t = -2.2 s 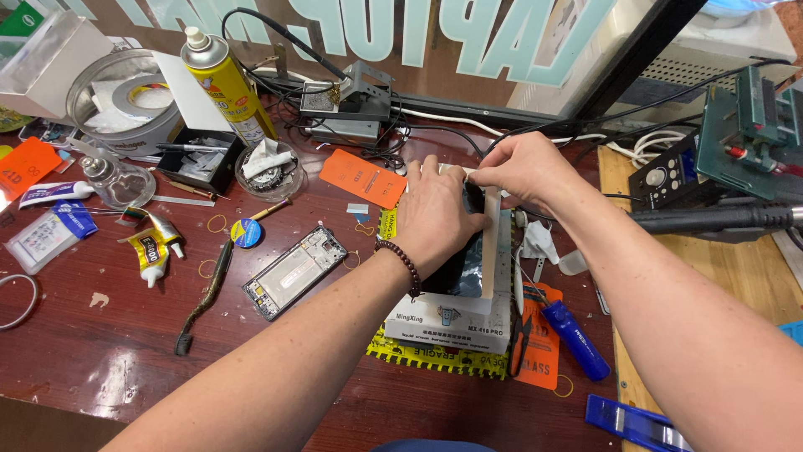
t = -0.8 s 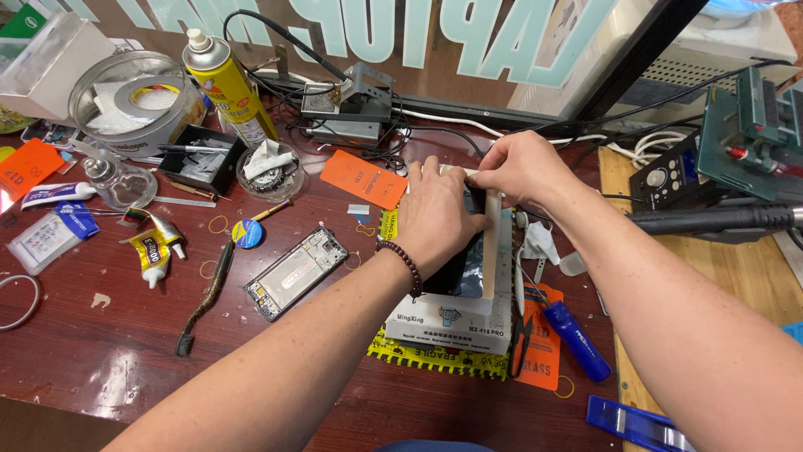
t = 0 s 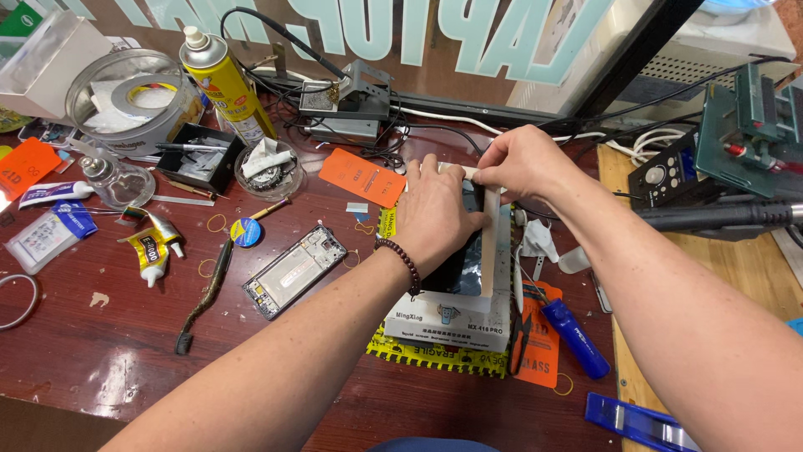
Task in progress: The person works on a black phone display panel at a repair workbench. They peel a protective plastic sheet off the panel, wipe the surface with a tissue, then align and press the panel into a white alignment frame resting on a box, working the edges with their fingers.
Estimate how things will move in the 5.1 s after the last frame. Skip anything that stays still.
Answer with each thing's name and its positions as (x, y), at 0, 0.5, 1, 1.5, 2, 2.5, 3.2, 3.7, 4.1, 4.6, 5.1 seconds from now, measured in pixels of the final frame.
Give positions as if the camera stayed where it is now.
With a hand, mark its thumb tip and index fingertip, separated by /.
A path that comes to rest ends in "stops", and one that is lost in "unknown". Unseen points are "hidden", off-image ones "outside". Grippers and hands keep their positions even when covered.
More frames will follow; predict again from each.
right hand: (476, 178)/(484, 178) (474, 178)/(485, 178) (485, 179)/(483, 162) (486, 180)/(481, 161) (478, 183)/(483, 165) (471, 184)/(481, 168) (466, 182)/(478, 170) (507, 153)/(498, 148) (476, 174)/(481, 153) (478, 181)/(483, 171) (474, 180)/(481, 175)

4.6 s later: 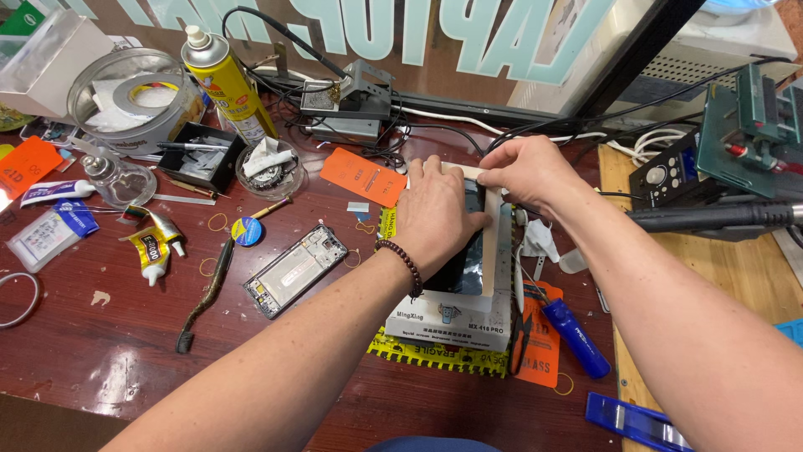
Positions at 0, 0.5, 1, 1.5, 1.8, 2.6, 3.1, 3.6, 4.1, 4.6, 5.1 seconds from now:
right hand: (480, 181)/(484, 171) (476, 180)/(482, 175) (473, 177)/(481, 173) (486, 182)/(479, 172) (473, 178)/(480, 175) (475, 179)/(477, 173) (486, 178)/(479, 173) (513, 164)/(498, 156) (475, 170)/(481, 141) (512, 154)/(514, 143) (482, 180)/(485, 170)

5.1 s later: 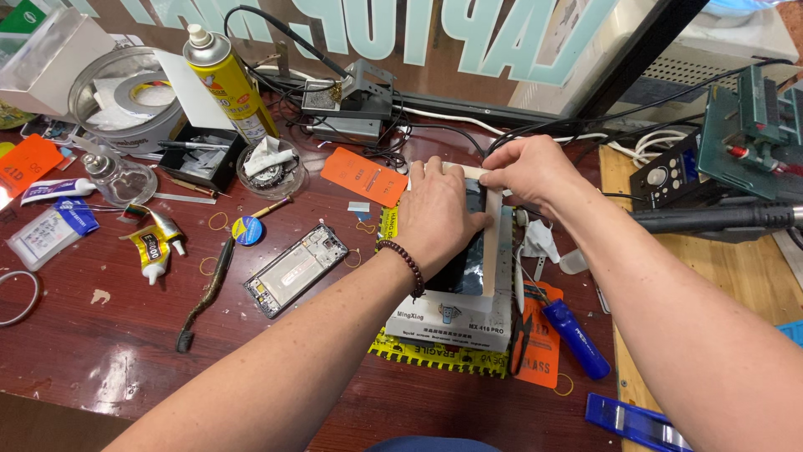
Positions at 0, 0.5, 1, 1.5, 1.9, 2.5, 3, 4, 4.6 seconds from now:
right hand: (482, 181)/(485, 171) (488, 180)/(484, 169) (490, 182)/(483, 171) (480, 180)/(481, 174) (489, 180)/(481, 173) (491, 181)/(481, 171) (511, 167)/(501, 156) (492, 177)/(486, 161) (473, 172)/(482, 160)

